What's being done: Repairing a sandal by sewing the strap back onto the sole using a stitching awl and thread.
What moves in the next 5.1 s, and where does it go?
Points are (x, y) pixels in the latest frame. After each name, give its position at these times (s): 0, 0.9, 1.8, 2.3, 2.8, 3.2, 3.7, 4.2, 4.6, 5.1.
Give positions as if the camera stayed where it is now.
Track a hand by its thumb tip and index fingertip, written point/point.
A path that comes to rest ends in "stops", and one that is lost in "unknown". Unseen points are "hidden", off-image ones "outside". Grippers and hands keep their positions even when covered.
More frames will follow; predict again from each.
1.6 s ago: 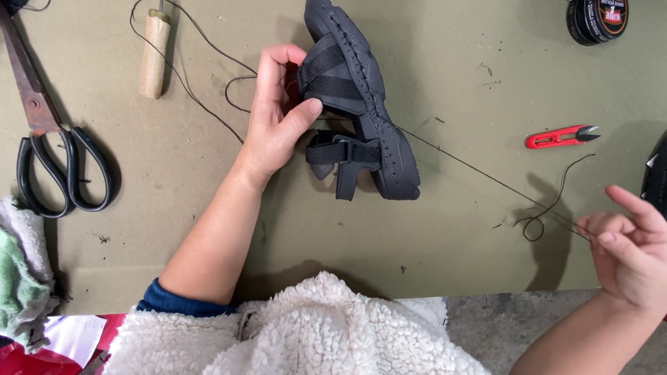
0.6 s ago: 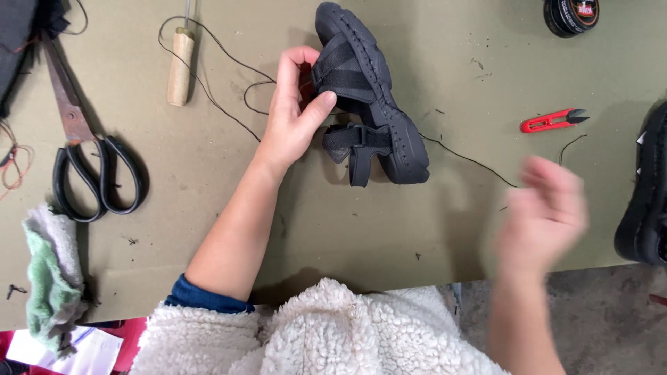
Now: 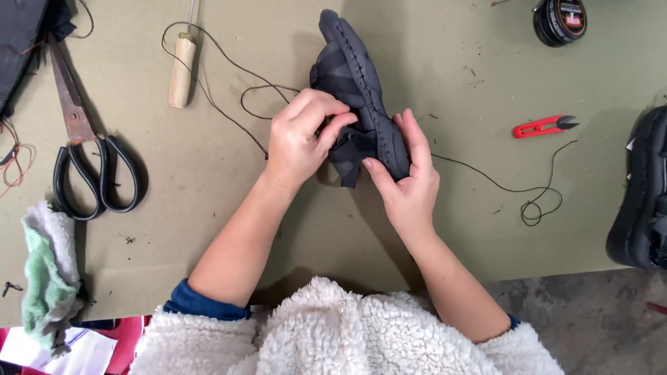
black strap sandal: (362, 102) (365, 92) (338, 122) (342, 114) (343, 124) (348, 121) (341, 121) (341, 119) (339, 113) (339, 111)
black sewing thread: (511, 190) (511, 190) (511, 190) (460, 178) (492, 188) stops
left hand: (354, 115)/(347, 111) (351, 112)/(352, 120) (303, 84)/(301, 45) (314, 80)/(309, 45) (309, 89)/(299, 51) (320, 95)/(320, 59) (335, 103)/(308, 86) (337, 102)/(310, 85) (267, 67)/(235, 25) (259, 79)/(231, 47)
right hand: (367, 160)/(411, 113) (382, 153)/(405, 114) (373, 185)/(366, 146) (484, 191)/(478, 168) (663, 257)/(662, 244) (368, 173)/(423, 115) (358, 183)/(376, 122) (333, 211)/(328, 172) (348, 187)/(334, 172) (351, 180)/(336, 173)

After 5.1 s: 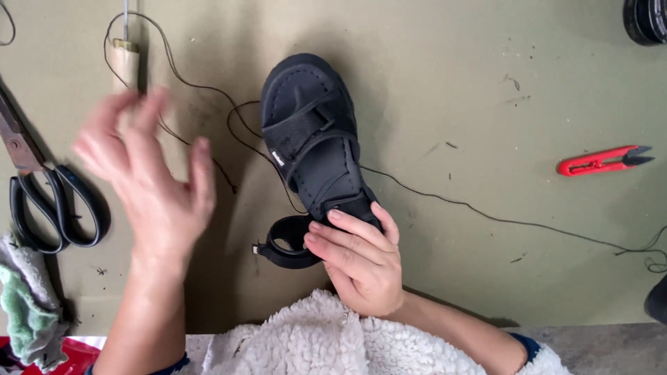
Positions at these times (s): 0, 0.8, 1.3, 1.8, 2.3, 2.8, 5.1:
wooden-handled stitching awl: (125, 63) (259, 232) (283, 208) (284, 208) (287, 208) (291, 211) (324, 128)
left hand: (198, 134)/(157, 88) (232, 251)/(233, 212) (258, 224)/(257, 187) (262, 222)/(260, 187) (263, 223)/(261, 189) (269, 229)/(265, 194) (333, 109)/(319, 103)

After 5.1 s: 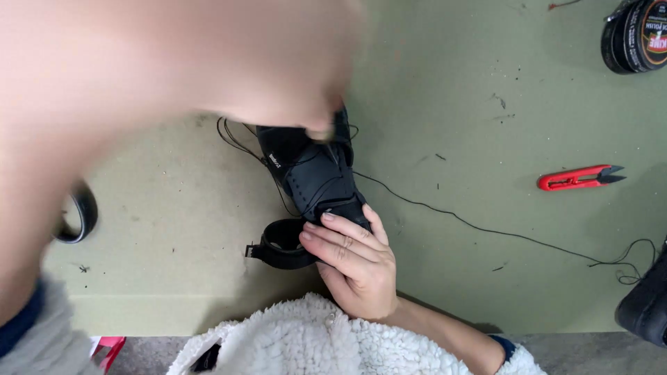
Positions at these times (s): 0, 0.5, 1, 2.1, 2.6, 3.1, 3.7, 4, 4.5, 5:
wooden-handled stitching awl: (321, 133) (299, 181) (280, 224) (302, 217) (304, 220) (307, 220) (301, 222) (301, 222) (301, 223) (276, 224)
right hand: (319, 248)/(303, 239) (322, 249)/(306, 239) (320, 251)/(302, 243) (338, 246)/(313, 241) (341, 242)/(320, 237) (342, 240)/(319, 239) (355, 240)/(318, 240) (353, 241)/(317, 243) (344, 243)/(319, 239) (331, 260)/(310, 248)

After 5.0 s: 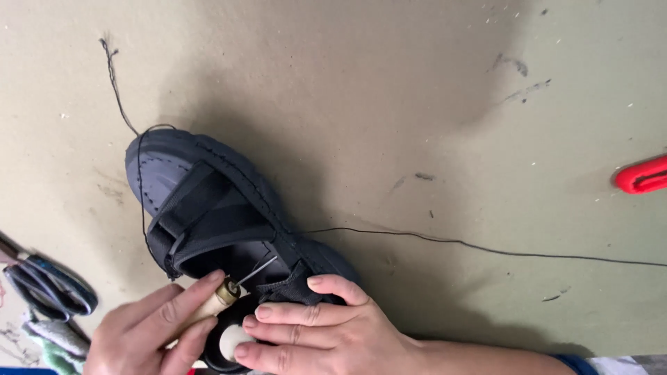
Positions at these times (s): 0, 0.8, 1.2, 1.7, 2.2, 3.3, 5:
black strap sandal: (227, 231) (240, 224) (236, 236) (236, 234) (237, 236) (243, 221) (233, 218)
wooden-handled stitching awl: (221, 298) (227, 304) (215, 310) (228, 312) (225, 313) (243, 299) (233, 300)
left hand: (213, 317)/(215, 274) (204, 335)/(217, 283) (188, 359)/(199, 283) (205, 345)/(206, 291) (207, 354)/(209, 294) (213, 322)/(228, 277) (206, 329)/(229, 274)
right hand: (269, 358)/(238, 350) outside/(246, 347) (286, 353)/(250, 349) (294, 348)/(252, 347) (298, 343)/(258, 347) (293, 348)/(261, 345) (290, 345)/(249, 336)

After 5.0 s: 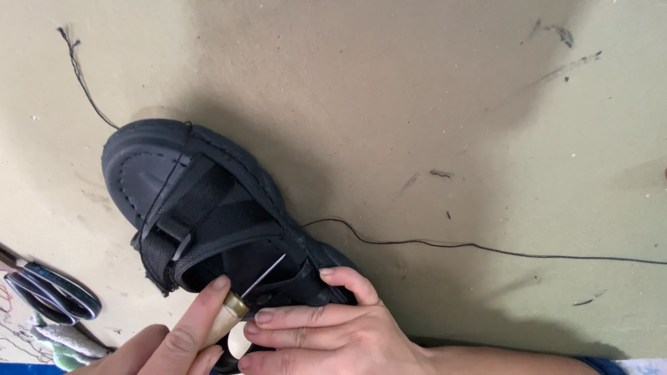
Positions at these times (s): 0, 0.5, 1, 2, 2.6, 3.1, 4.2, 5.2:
black strap sandal: (221, 229) (220, 229) (220, 232) (196, 254) (181, 297) (213, 286) (248, 262) (257, 253)
wooden-handled stitching awl: (230, 311) (236, 312) (242, 312) (198, 289) (182, 322) (198, 319) (223, 293) (235, 282)
black sewing thread: (490, 249) (490, 249) (490, 249) (490, 249) (490, 249) (490, 249) (647, 358) (598, 210)
right hand: (286, 371)/(243, 359) (290, 372)/(249, 359) (292, 371)/(250, 353) outside outside outside (356, 248)/(341, 238) unknown

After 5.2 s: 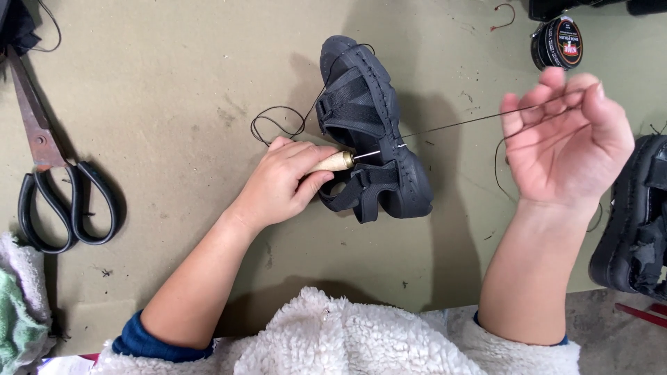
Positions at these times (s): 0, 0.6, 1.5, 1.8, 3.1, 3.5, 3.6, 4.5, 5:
black strap sandal: (372, 130) (373, 129) (374, 128) (374, 124) (369, 130) (368, 126) (368, 127) (367, 128) (357, 130)
wooden-handled stitching awl: (338, 160) (338, 160) (338, 160) (338, 157) (343, 170) (341, 165) (341, 164) (344, 167) (343, 174)
black sewing thread: (495, 116) (459, 132) (419, 142) (415, 137) (421, 132) (417, 132) (415, 135) (419, 136) (506, 211)
left hand: (331, 172)/(337, 157) (331, 172)/(339, 155) (332, 165)/(336, 151) (331, 163)/(338, 148) (342, 178)/(341, 170) (342, 176)/(338, 163) (342, 176)/(338, 163) (345, 179)/(340, 164) (342, 186)/(340, 163)
right hand: (584, 90)/(573, 93) (458, 118)/(460, 107) (421, 141)/(424, 134) (416, 138)/(421, 135) (428, 135)/(423, 139) (424, 135)/(420, 136) (425, 136)/(422, 139) (426, 147)/(413, 143) (402, 167)/(405, 151)

